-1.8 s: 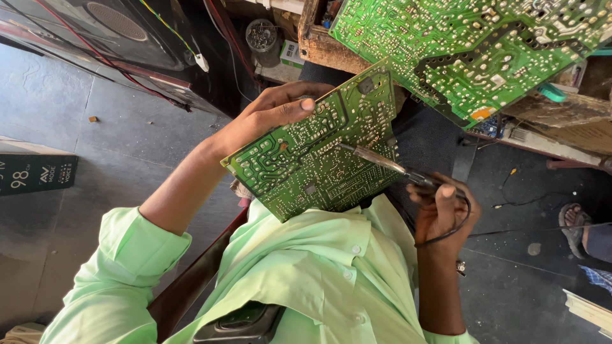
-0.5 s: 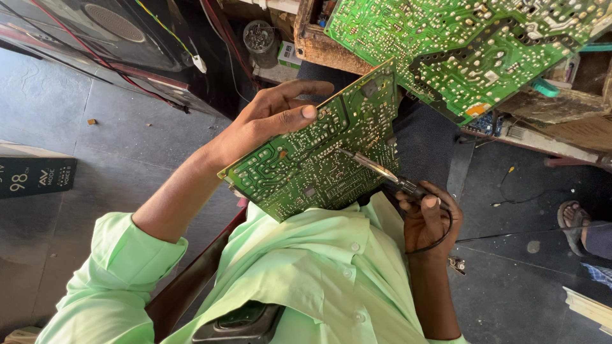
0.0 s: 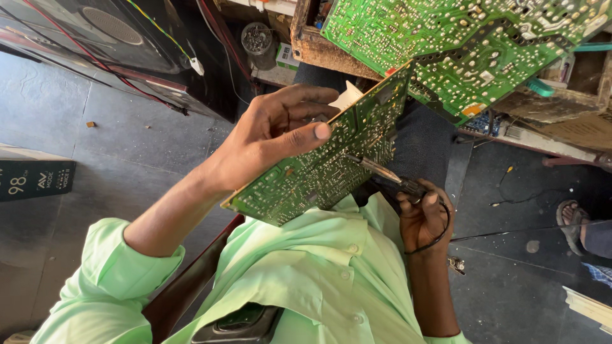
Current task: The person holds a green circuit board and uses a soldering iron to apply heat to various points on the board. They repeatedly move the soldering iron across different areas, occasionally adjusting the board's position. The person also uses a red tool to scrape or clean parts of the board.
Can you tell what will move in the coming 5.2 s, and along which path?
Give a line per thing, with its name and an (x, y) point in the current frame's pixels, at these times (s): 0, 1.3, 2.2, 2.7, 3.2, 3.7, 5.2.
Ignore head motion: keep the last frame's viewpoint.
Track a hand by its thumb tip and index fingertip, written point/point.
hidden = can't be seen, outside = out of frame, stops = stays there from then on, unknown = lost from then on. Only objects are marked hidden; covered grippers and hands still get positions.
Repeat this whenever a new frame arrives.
small dark green circuit board: (325, 153) (328, 153) (321, 157) (298, 167) stops
black-handled soldering iron: (400, 183) (405, 182) (409, 183) outside outside outside outside
left hand: (324, 134)/(333, 93) (330, 139)/(329, 90) (324, 141)/(325, 88) (296, 132)/(306, 97) (284, 124)/(300, 104) stops
right hand: (433, 195)/(421, 183) (437, 197)/(431, 183) (441, 199)/(431, 186) outside outside outside outside

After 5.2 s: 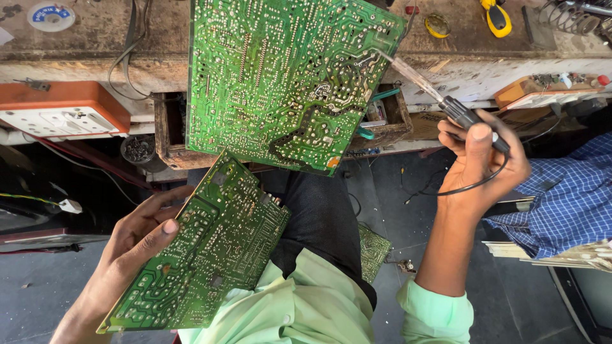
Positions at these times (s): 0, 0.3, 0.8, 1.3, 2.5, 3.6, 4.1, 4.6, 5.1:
small dark green circuit board: (203, 248) (203, 249) (204, 251) (205, 250) (205, 248) (202, 218) stops
black-handled soldering iron: (444, 101) (434, 110) (426, 121) (426, 124) (406, 122) (304, 201) (288, 197) (293, 196) (293, 197)
left hand: (176, 223)/(190, 192) (175, 224)/(189, 193) (176, 224)/(190, 193) (178, 225)/(190, 195) (177, 226)/(190, 194) (160, 196)/(188, 175) stops
right hand: (481, 126)/(482, 112) (467, 138)/(473, 127) (444, 153)/(461, 139) (443, 158)/(462, 143) (418, 151)/(435, 144) (332, 203)/(333, 191) (315, 197)/(316, 186) (319, 193)/(315, 186) (320, 194)/(314, 188)

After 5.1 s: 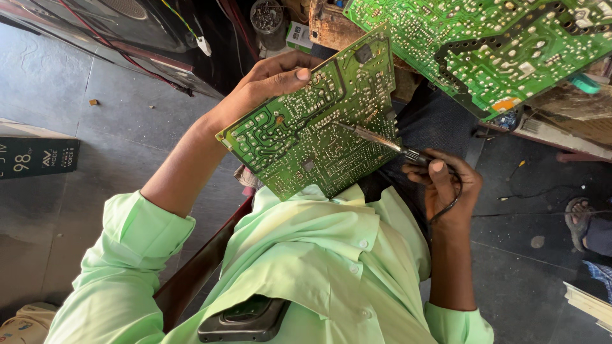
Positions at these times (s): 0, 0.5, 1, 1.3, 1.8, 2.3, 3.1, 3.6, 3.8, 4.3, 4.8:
small dark green circuit board: (318, 121) (329, 134) (339, 141) (314, 137) (321, 131) (326, 132) (328, 136) (325, 143) (324, 147) (316, 145) (315, 148)
black-handled soldering iron: (403, 151) (417, 151) (407, 157) (400, 160) (401, 161) (404, 164) (414, 166) (417, 170) (446, 177) outside outside
left hand: (306, 74)/(326, 70) (312, 89)/(326, 72) (325, 88)/(343, 69) (312, 93)/(326, 82) (321, 91)/(332, 82) (330, 96)/(337, 84) (334, 101)/(340, 87) (335, 107)/(340, 92) (331, 103)/(338, 91) (316, 94)/(326, 89) (308, 96)/(317, 98)

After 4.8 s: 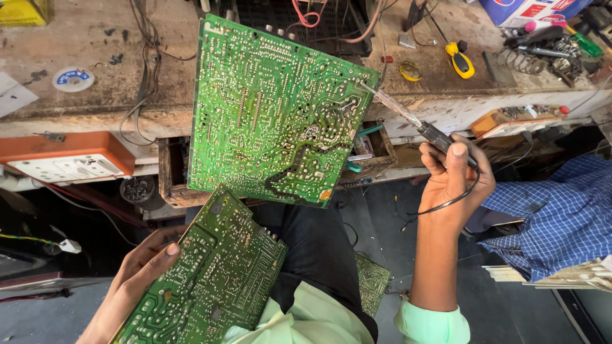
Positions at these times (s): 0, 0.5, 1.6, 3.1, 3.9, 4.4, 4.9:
small dark green circuit board: (206, 277) (205, 279) (206, 279) (205, 279) (205, 257) (207, 253) (206, 248)
black-handled soldering iron: (421, 125) (420, 125) (414, 117) (406, 117) (333, 221) (295, 229) (283, 228)
left hand: (175, 243)/(191, 233) (174, 243)/(191, 234) (179, 247)/(193, 231) (176, 248)/(192, 233) (170, 235)/(192, 218) (166, 230)/(193, 213) (165, 223)/(189, 213)
right hand: (460, 147)/(456, 137) (460, 146)/(455, 138) (450, 138)/(450, 130) (430, 145)/(441, 134) (364, 229)/(370, 219) (321, 230)/(321, 219) (310, 230)/(310, 218)

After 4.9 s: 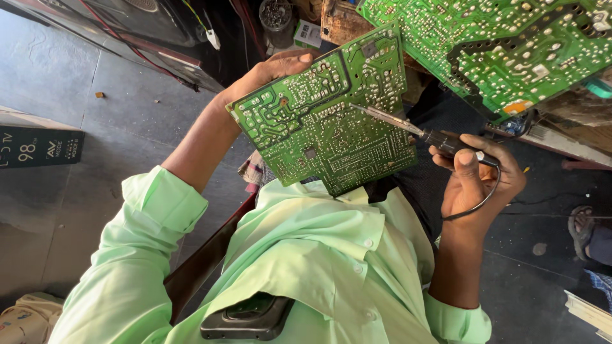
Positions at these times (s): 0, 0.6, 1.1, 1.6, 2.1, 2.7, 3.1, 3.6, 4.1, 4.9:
small dark green circuit board: (327, 112) (328, 112) (327, 114) (325, 114) (324, 114) (331, 119) (331, 120) (333, 120) (335, 120) (326, 127)
black-handled soldering iron: (424, 135) (418, 138) (415, 136) (419, 137) (418, 132) (424, 138) (425, 139) (427, 141) (428, 141) (437, 154)
left hand: (307, 57)/(328, 65) (308, 57)/(327, 63) (315, 63)/(332, 68) (318, 65)/(332, 70) (321, 68)/(334, 71) (334, 78)/(342, 79) (335, 79)/(343, 78) (339, 81)/(345, 77) (340, 81)/(346, 77) (333, 85)/(340, 80)
right hand: (462, 153)/(462, 142) (456, 154)/(456, 145) (455, 152)/(453, 144) (458, 153)/(459, 140) (459, 142)/(451, 133) (465, 149)/(459, 139) (468, 150)/(460, 140) (471, 152)/(463, 142) (471, 152)/(464, 142) (477, 167)/(470, 157)

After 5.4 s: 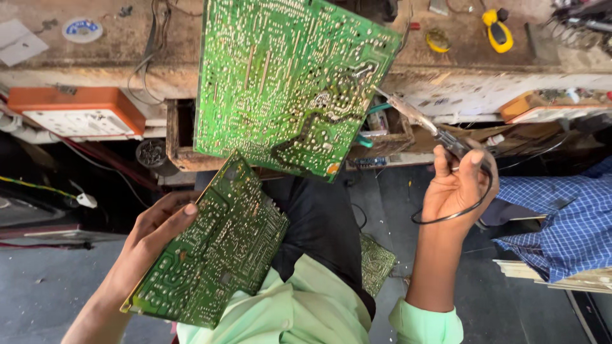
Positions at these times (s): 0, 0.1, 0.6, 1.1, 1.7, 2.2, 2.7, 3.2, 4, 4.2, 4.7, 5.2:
black-handled soldering iron: (437, 133) (443, 120) (432, 103) (429, 101) (409, 115) (409, 113) (411, 112) (414, 110) (423, 104) (420, 103) (418, 106) (415, 113)
right hand: (477, 157)/(469, 144) (483, 144)/(475, 132) (474, 127)/(472, 117) (467, 126)/(466, 116) (436, 143)/(444, 134) (437, 143)/(444, 134) (446, 138)/(444, 134) (448, 135)/(446, 128) (462, 128)/(461, 120) (458, 127)/(458, 120) (454, 130)/(455, 123) (440, 144)/(453, 133)

